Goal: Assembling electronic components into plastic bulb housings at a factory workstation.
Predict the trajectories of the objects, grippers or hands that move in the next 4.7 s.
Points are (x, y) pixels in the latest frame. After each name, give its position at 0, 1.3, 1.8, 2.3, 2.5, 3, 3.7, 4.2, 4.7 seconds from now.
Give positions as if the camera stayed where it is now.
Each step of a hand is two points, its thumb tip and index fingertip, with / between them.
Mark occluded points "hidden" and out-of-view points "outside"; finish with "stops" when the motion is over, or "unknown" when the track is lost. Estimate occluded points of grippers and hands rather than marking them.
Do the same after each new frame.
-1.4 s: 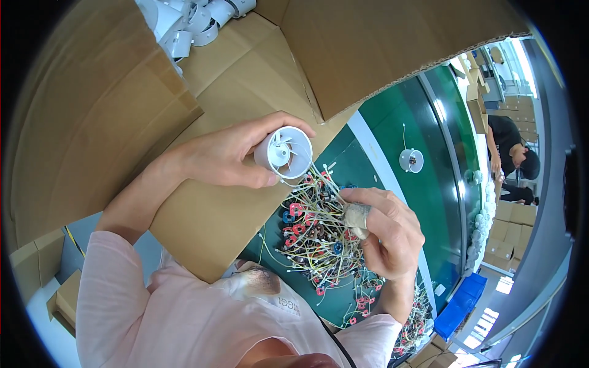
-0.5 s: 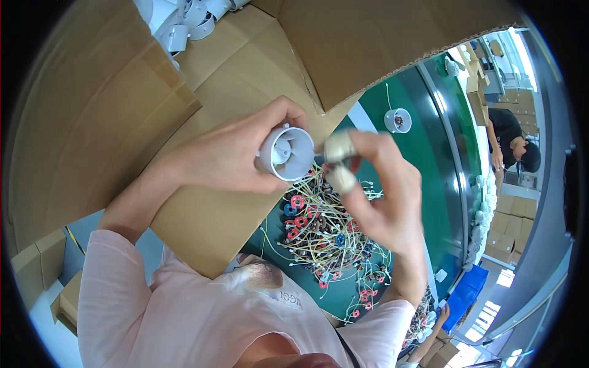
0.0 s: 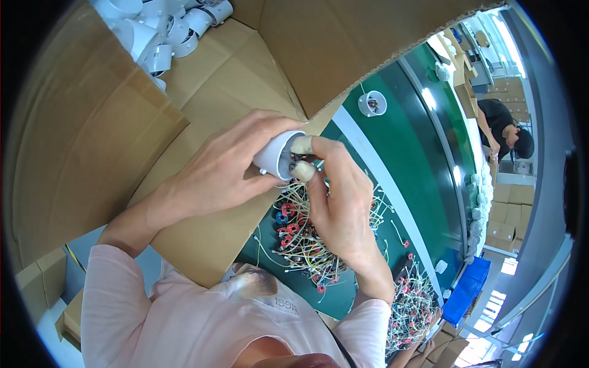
white plastic housing: (280, 155) (319, 142) (391, 155) (387, 152) (387, 152) (387, 152) (387, 152) hidden hidden
small motor coil with wire: (298, 158) (317, 150) (391, 157) (374, 145) (366, 140) hidden hidden hidden hidden
left hand: (280, 177)/(300, 123) (283, 155)/(294, 103) outside unknown
right hand: (312, 168)/(308, 145) (328, 154)/(325, 139) (391, 160)/(391, 158) (383, 158)/(382, 153) (378, 178)/(375, 172) (358, 203)/(358, 193) (349, 177)/(354, 169) (365, 167)/(366, 162) (381, 168)/(381, 162)

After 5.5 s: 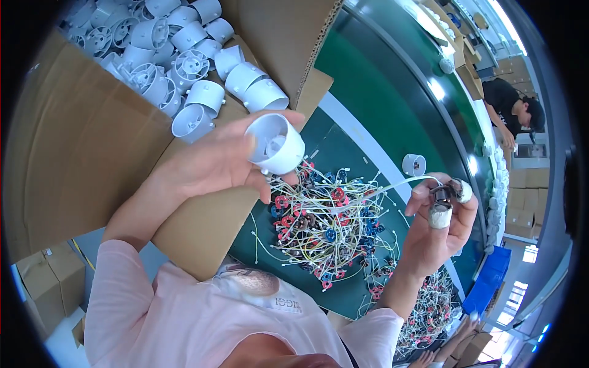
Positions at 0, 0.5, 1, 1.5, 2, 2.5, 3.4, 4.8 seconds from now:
white plastic housing: (275, 144) (274, 149) (280, 142) (281, 149) (292, 167) (290, 154) (300, 163) (376, 103)
small motor coil with wire: (443, 195) (394, 145) (364, 136) (352, 187) (317, 175) (294, 155) (305, 167) (377, 103)
white plastic housing: (266, 98) (266, 98) (266, 98) (266, 98) (266, 98) (266, 98) (266, 98) (299, 164)
left hand: (274, 177)/(291, 117) (293, 185)/(288, 113) (286, 177)/(290, 101) (288, 179)/(288, 115) (289, 190)/(306, 137) (285, 172)/(302, 121) (296, 181)/(313, 135) (294, 183)/(312, 135)
right hand: (440, 208)/(451, 174) (392, 167)/(410, 135) (359, 161)/(383, 130) (357, 188)/(363, 183) (320, 187)/(320, 152) (313, 166)/(306, 141) (320, 170)/(320, 150) (426, 261)/(442, 247)

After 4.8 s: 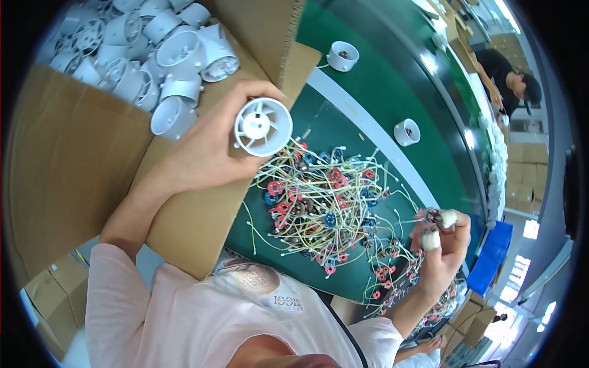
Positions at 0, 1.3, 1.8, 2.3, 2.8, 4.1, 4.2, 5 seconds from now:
white plastic housing: (262, 127) (259, 119) (257, 126) (259, 128) (266, 137) (360, 75) stops
small motor coil with wire: (434, 218) (302, 65) (269, 126) (264, 127) (266, 136) hidden hidden hidden
white plastic housing: (218, 60) (218, 60) (218, 60) (218, 60) (218, 60) (235, 104) (229, 99) (255, 135)
small motor coil with wire: hidden hidden hidden hidden hidden (382, 195) (393, 193) (373, 117)
left hand: (263, 155)/(277, 99) (262, 151)/(266, 84) (266, 151)/(258, 91) (259, 146)/(269, 91) (268, 156)/(275, 107) (223, 126)/(244, 93) (220, 123)/(239, 89) (251, 164)/(261, 101)
right hand: (428, 227)/(442, 210) (292, 78)/(307, 42) (285, 133)/(280, 105) (279, 137)/(271, 117) (277, 145)/(279, 125) (385, 198)/(387, 187) (395, 199)/(397, 187) (390, 128)/(385, 84)

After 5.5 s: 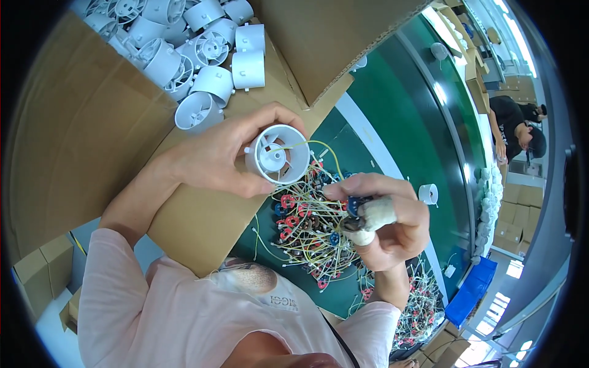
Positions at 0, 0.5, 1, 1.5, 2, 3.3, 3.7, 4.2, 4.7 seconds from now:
white plastic housing: (280, 155) (282, 155) (293, 167) (293, 168) (297, 175) (258, 150) (252, 208) (237, 228) (290, 170)
small motor coil with wire: (355, 212) (340, 223) (339, 196) (345, 196) (322, 235) (412, 231) (370, 259) (382, 228) (383, 244)
left hand: (271, 196)/(301, 131) (269, 191)/(305, 136) (274, 198)/(313, 143) (281, 199)/(315, 145) (280, 202)/(319, 152) (239, 195)/(286, 123) (225, 235)/(285, 186) (228, 255)/(274, 202) (281, 205)/(314, 153)
right hand: (348, 228)/(367, 206) (339, 228)/(346, 233) (332, 214)/(328, 189) (356, 217)/(347, 161) (337, 246)/(305, 239) (413, 243)/(418, 217) (362, 286)/(366, 247) (382, 237)/(388, 215) (375, 243)/(390, 233)

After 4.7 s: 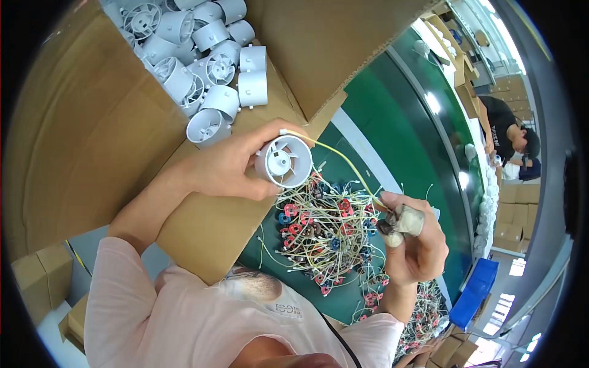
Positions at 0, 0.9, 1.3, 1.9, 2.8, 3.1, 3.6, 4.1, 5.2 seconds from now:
white plastic housing: (284, 161) (270, 146) (263, 139) (274, 137) (279, 140) (281, 141) (286, 156) (421, 179) (407, 145)
small motor coil with wire: (387, 224) (281, 143) (234, 136) (296, 131) (288, 141) (288, 141) (294, 156) (424, 180) (410, 146)
white plastic housing: (252, 88) (252, 88) (252, 88) (252, 88) (252, 88) (252, 88) (252, 88) (257, 83) (275, 132)
right hand: (379, 226)/(395, 209) (348, 213)/(347, 202) (339, 223)/(338, 211) (322, 165)/(320, 134) (301, 159)/(296, 135) (303, 162)/(303, 139) (307, 168)/(308, 150) (427, 186)/(427, 184) (391, 219)/(391, 210)

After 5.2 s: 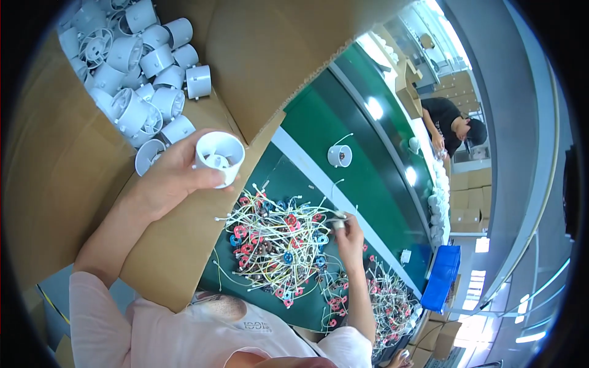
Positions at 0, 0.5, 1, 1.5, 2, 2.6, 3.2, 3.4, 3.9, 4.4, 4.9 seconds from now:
white plastic housing: (219, 158) (265, 259) (250, 237) (239, 174) (230, 168) (226, 162) (239, 172) (237, 177) (232, 176) (237, 180) (315, 124)
small motor coil with wire: (339, 219) (328, 243) (358, 187) (359, 194) (338, 172) (306, 173) (255, 185) (259, 177) (244, 178) (240, 180) (320, 124)
left hand: (218, 177)/(231, 142) (255, 265)/(287, 235) (245, 266)/(271, 216) (241, 199)/(243, 149) (234, 190)/(237, 141) (234, 184)/(229, 132) (230, 189)/(246, 150) (232, 199)/(245, 153) (234, 199)/(242, 150) (238, 201)/(245, 152) (181, 140)/(192, 106)
right hand: (339, 224)/(338, 215) (334, 242)/(328, 222) (368, 197)/(354, 177) (379, 198)/(351, 177) (360, 176)/(335, 165) (325, 176)/(305, 175) (259, 192)/(262, 176) (259, 189)/(262, 167) (254, 186)/(245, 166) (252, 187)/(248, 168) (325, 127)/(327, 122)

